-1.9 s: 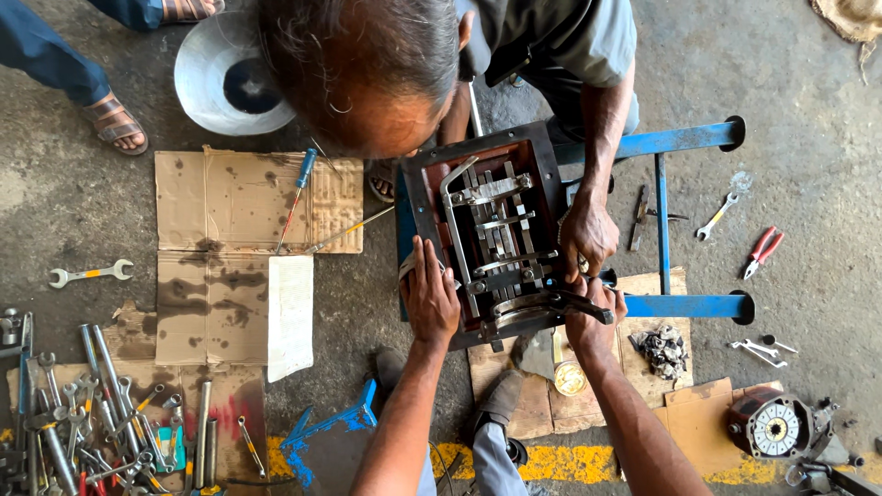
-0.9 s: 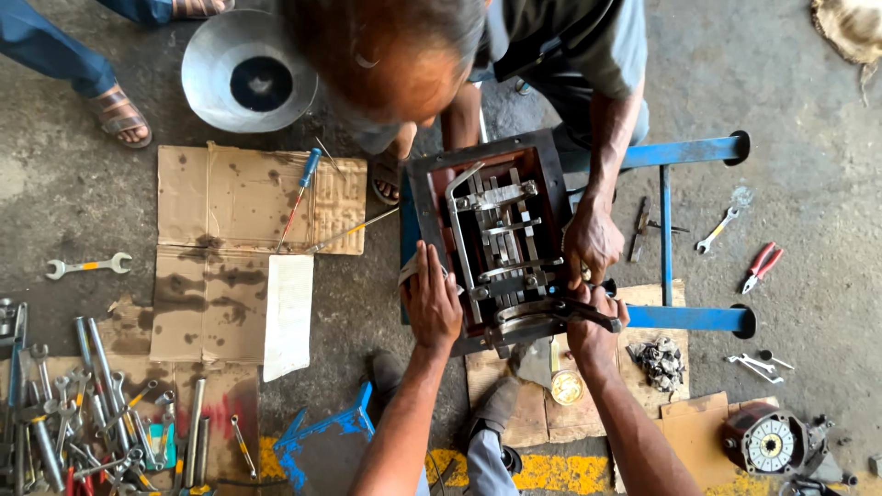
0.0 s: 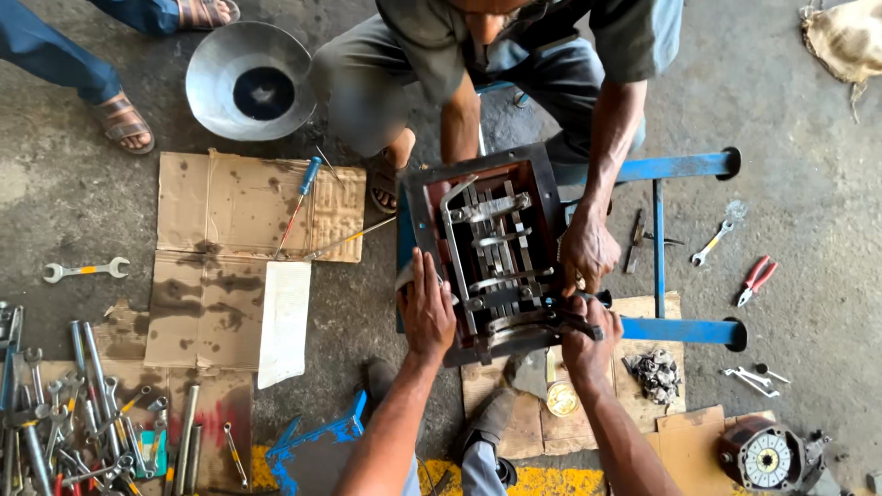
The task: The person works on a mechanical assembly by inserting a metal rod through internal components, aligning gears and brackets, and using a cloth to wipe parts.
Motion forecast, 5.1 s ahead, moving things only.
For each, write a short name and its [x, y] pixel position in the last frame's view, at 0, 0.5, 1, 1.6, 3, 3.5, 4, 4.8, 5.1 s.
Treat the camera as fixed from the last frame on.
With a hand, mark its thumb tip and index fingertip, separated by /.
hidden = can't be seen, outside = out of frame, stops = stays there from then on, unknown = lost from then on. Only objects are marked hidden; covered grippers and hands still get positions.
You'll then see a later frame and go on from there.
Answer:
metal T-handle socket wrench: [353, 237] [353, 237] [353, 237] [353, 237] [361, 266] [361, 307] [348, 350] [361, 404] [395, 424]
dirty grey cloth rag: [405, 278] [401, 277] [402, 270] [404, 275] [383, 374] [357, 363] [451, 347] [469, 338] [446, 402]
left hand: [444, 281]/[423, 252] [439, 281]/[420, 251] [439, 278]/[422, 249] [440, 282]/[422, 253] [338, 301]/[336, 299] [329, 320]/[334, 304] [290, 384]/[282, 388] [277, 486]/[285, 491] [318, 492]/[326, 490]
right hand: [575, 306]/[572, 303] [569, 319]/[570, 301] [569, 314]/[570, 306] [573, 313]/[574, 306] [387, 402]/[394, 393] [361, 404]/[368, 390] [423, 412]/[429, 399] [453, 414]/[471, 401] [425, 479]/[441, 446]

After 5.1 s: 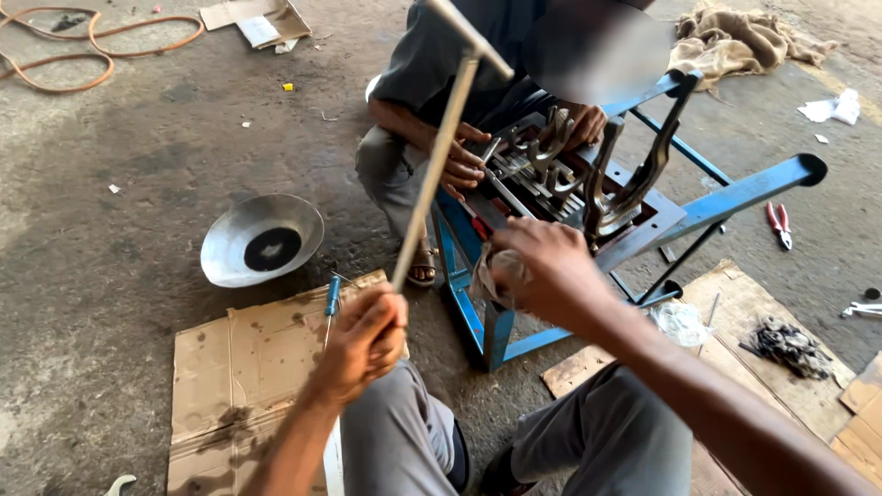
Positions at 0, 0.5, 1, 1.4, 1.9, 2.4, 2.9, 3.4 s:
metal T-handle socket wrench: [433, 172] [477, 21] [485, 30] [485, 68] [488, 77] [473, 72] [483, 48] [537, 47]
left hand: [386, 300]/[397, 322] [468, 118]/[470, 136] [480, 113]/[490, 116] [489, 130]/[496, 137] [488, 131]/[498, 142] [487, 125]/[499, 133] [491, 100]/[505, 95] [548, 87]/[545, 109]
right hand: [499, 276]/[495, 232] outside outside outside [479, 4]/[471, 13] [458, 4]/outside outside outside

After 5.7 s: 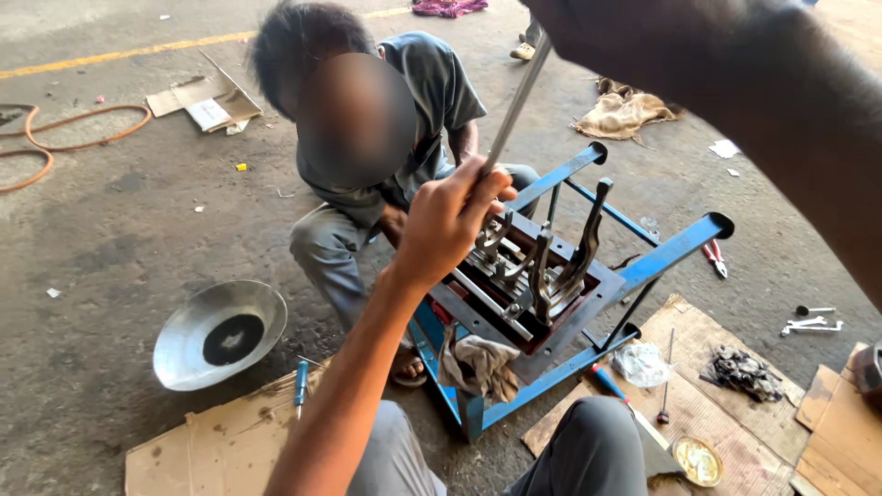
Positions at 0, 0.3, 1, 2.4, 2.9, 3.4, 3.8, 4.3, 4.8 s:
metal T-handle socket wrench: [509, 121] [527, 213] [517, 383] [508, 351] [547, 316] [548, 376] [543, 394] [509, 419] [473, 385]
dirty grey cloth rag: [478, 364] [478, 364] [502, 367] [497, 374] [472, 357] [434, 343] [451, 356] [451, 365] [413, 346]
left hand: [500, 173]/[506, 177] [447, 247]/[476, 254] [511, 351]/[498, 330] [481, 331]/[479, 324] [441, 313]/[445, 311] [396, 307]/[403, 305] [428, 314]/[430, 315] [443, 324]/[445, 324] [379, 308]/[384, 303]

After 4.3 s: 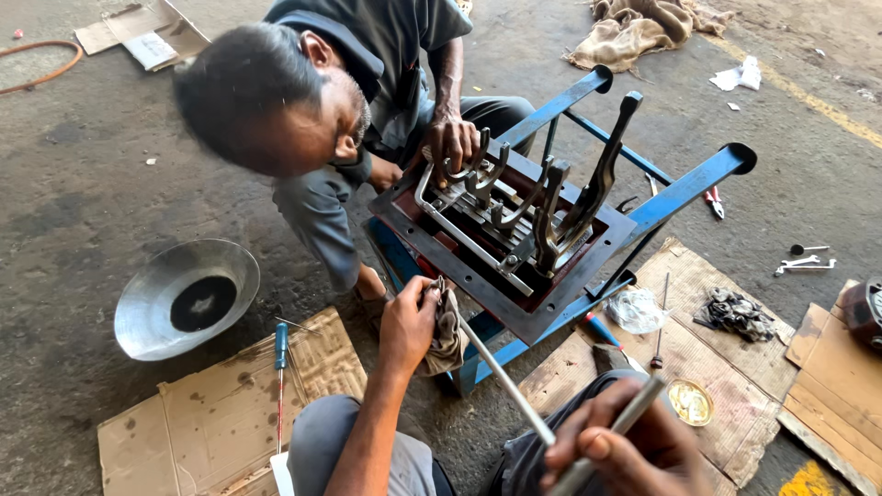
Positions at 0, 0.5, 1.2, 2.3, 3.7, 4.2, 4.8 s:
metal T-handle socket wrench: [507, 382] [468, 348] [447, 308] hidden hidden hidden hidden
dirty grey cloth rag: [444, 328] [404, 312] [431, 342] [439, 325] [417, 253] [419, 261] [421, 263]
left hand: [435, 287]/[436, 287] [367, 273]/[372, 268] [432, 286]/[418, 288] [428, 278]/[438, 283] [410, 233]/[423, 235] stops
right hand: [598, 434]/[596, 425] [522, 367]/[508, 354] [496, 334]/[487, 323] [439, 317]/[434, 302] [436, 269]/[432, 255] stops

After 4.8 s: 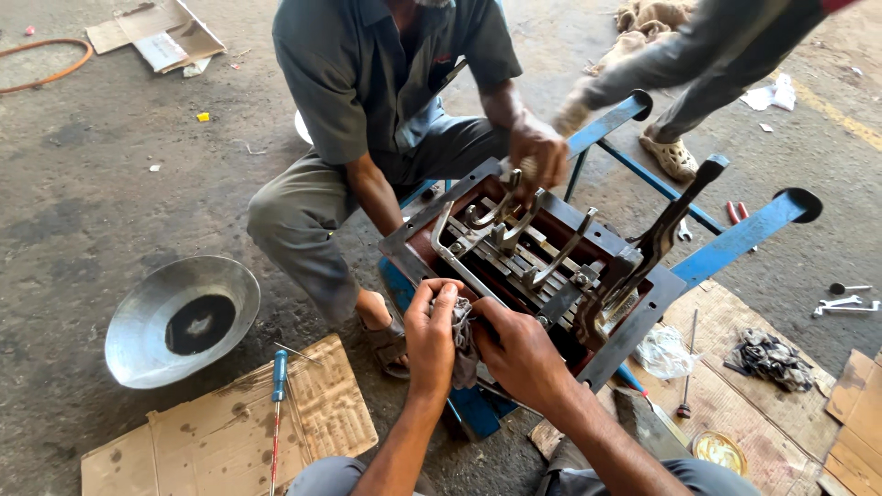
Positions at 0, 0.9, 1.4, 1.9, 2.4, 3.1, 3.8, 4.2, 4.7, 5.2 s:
dirty grey cloth rag: [464, 338] [506, 333] [523, 328] [523, 330] [523, 333] [526, 329] [529, 327] [459, 357] [484, 327] [480, 336]
left hand: [447, 286]/[462, 289] [498, 297]/[506, 286] [545, 321]/[538, 307] [545, 323]/[527, 318] [542, 324]/[535, 312] [553, 332]/[527, 303] [558, 328]/[528, 300] [556, 324]/[528, 304] [475, 271]/[480, 262] [470, 268]/[474, 268]
right hand: [474, 329]/[471, 315] [632, 333]/[617, 338] [635, 272]/[624, 270] [622, 274]/[613, 271] [634, 268]/[627, 273] [677, 247]/[658, 250] [666, 250]/[651, 246] [678, 250]/[664, 248] [700, 252]/[693, 245] [675, 264]/[675, 248]

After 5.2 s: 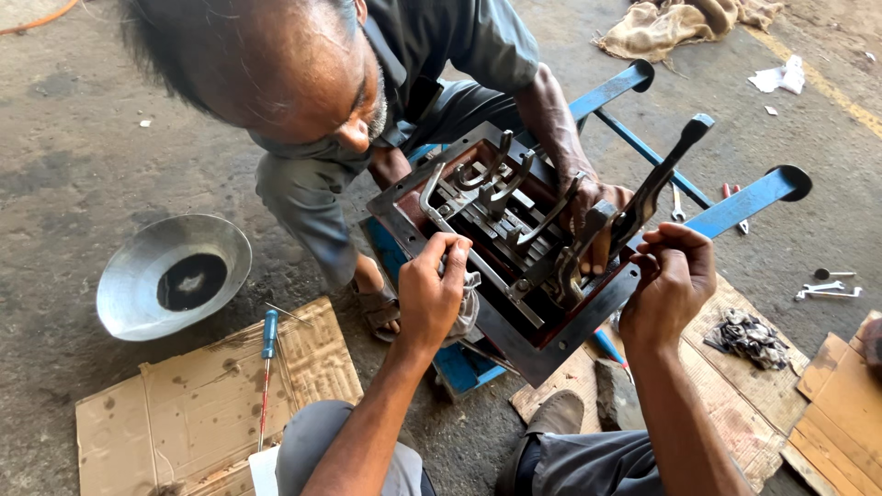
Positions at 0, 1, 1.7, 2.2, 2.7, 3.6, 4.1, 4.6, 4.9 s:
left hand: [461, 241]/[465, 241] [465, 242]/[465, 245] [456, 252]/[464, 240] [459, 260]/[460, 238] [462, 264]/[464, 241] [467, 250]/[467, 220] [474, 231]/[462, 227] [487, 226]/[468, 213] [488, 229]/[471, 216]
right hand: [666, 245]/[667, 229] [648, 254]/[642, 241] [647, 257]/[641, 243] [645, 256]/[641, 242] [644, 256]/[639, 242] [647, 256]/[642, 241] [653, 253]/[651, 240] stops

